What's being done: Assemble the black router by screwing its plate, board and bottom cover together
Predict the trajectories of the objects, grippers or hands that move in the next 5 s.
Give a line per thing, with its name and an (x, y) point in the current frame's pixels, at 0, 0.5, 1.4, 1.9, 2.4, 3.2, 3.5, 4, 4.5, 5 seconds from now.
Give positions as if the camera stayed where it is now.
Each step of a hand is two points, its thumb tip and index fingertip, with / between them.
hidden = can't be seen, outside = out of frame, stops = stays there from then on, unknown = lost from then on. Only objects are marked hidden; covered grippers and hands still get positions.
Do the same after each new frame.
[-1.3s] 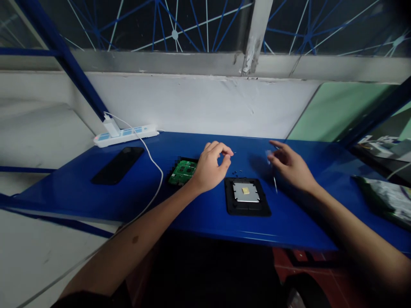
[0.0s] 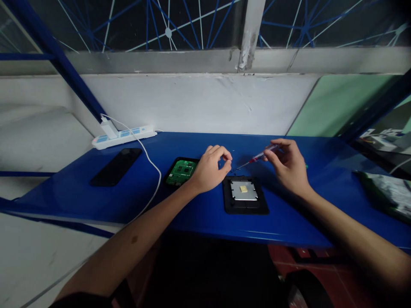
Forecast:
screwdriver with clear and red handle: (259, 157) (267, 161) (265, 161) (265, 162) (265, 162) (264, 164) stops
left hand: (228, 160)/(230, 164) (247, 186)/(243, 178) (254, 209)/(250, 189) (255, 202)/(253, 188) (254, 200)/(252, 187) (251, 210)/(250, 175) (249, 223)/(249, 176) (249, 223)/(249, 177) (248, 222)/(248, 184) (248, 223)/(248, 184)
right hand: (266, 152)/(271, 144) (273, 146)/(273, 139) (270, 147)/(271, 140) (271, 148)/(272, 140) (271, 148)/(271, 140) (269, 159)/(270, 140) (268, 162)/(267, 139) (265, 163)/(268, 138) (265, 161)/(268, 141) (273, 158)/(269, 138)

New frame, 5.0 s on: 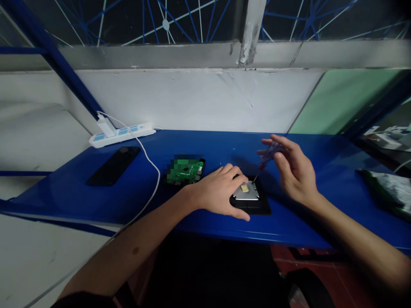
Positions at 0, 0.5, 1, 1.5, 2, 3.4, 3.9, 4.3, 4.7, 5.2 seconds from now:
right hand: (275, 156)/(271, 136) (272, 159)/(271, 139) (267, 161)/(269, 141) (278, 156)/(275, 133) (276, 157)/(273, 135) (268, 159)/(273, 140) (271, 158)/(272, 138) (270, 159)/(270, 141) (276, 157)/(273, 136) (269, 161)/(269, 142)

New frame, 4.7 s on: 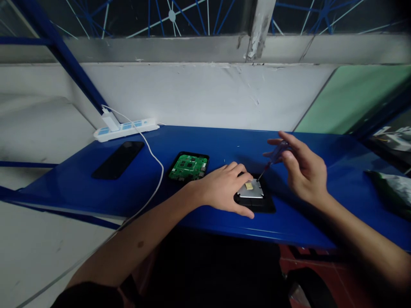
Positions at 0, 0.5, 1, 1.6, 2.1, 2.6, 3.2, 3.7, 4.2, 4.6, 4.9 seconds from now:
screwdriver with clear and red handle: (270, 163) (272, 165) (271, 164) (270, 164) (269, 163) (267, 163) (253, 148) (252, 155) (254, 154) (267, 160) (280, 168)
left hand: (254, 219)/(254, 181) (254, 219)/(254, 181) (254, 219)/(254, 180) (254, 220)/(254, 181) (255, 220)/(254, 182) (254, 220)/(251, 183) (257, 225)/(248, 189) (257, 224)/(248, 187) (256, 222)/(247, 188) (250, 216)/(246, 188) (265, 220)/(253, 189)
right hand: (283, 155)/(280, 133) (275, 158)/(277, 139) (274, 158)/(276, 137) (276, 157)/(279, 136) (278, 156)/(278, 134) (269, 159)/(269, 139) (256, 144)/(260, 127) (255, 148)/(259, 132) (258, 148)/(262, 131) (273, 149)/(278, 132) (287, 153)/(291, 138)

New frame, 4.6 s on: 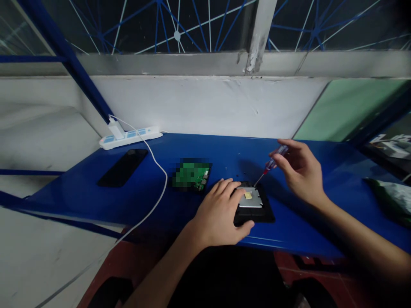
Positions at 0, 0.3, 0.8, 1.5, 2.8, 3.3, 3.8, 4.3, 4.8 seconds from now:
screwdriver with clear and red handle: (268, 169) (280, 176) (278, 180) (278, 181) (269, 181) (276, 182) stops
left hand: (253, 224)/(248, 195) (268, 228)/(254, 197) (265, 231)/(258, 205) (266, 231)/(262, 207) (261, 225)/(252, 195) (260, 224)/(250, 190) stops
right hand: (273, 157)/(277, 142) (286, 162)/(290, 148) (283, 167)/(285, 152) (282, 169)/(286, 153) (271, 178)/(269, 158) (285, 175)/(281, 160) (273, 183)/(280, 160) (276, 181)/(278, 163) (290, 175)/(280, 156)

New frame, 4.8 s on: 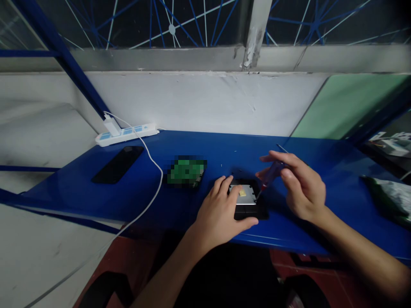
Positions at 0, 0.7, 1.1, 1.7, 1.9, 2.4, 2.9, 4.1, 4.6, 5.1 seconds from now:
right hand: (283, 173)/(272, 153) (274, 175)/(276, 150) (276, 179)/(271, 161) (277, 174)/(272, 154) (270, 178)/(272, 160) (267, 180)/(271, 160) (277, 175)/(273, 152) (282, 179)/(270, 159) (276, 179)/(271, 158) (271, 182)/(270, 162)

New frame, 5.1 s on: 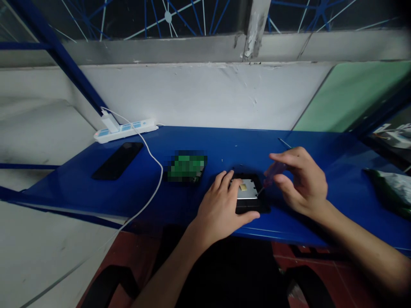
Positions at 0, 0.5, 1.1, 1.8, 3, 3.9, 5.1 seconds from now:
screwdriver with clear and red handle: (268, 180) (267, 174) (269, 178) (271, 160) (255, 162) (252, 171) (242, 170)
left hand: (257, 215)/(243, 184) (257, 215)/(242, 187) (257, 216)/(242, 187) (254, 218)/(240, 185) (249, 214)/(231, 187) (246, 213)/(230, 189) (246, 213)/(231, 192)
right hand: (273, 176)/(272, 155) (273, 171)/(274, 149) (271, 172)/(274, 153) (278, 161)/(288, 142) (270, 155)/(274, 145) (265, 159)/(267, 153) (248, 169)/(244, 152)

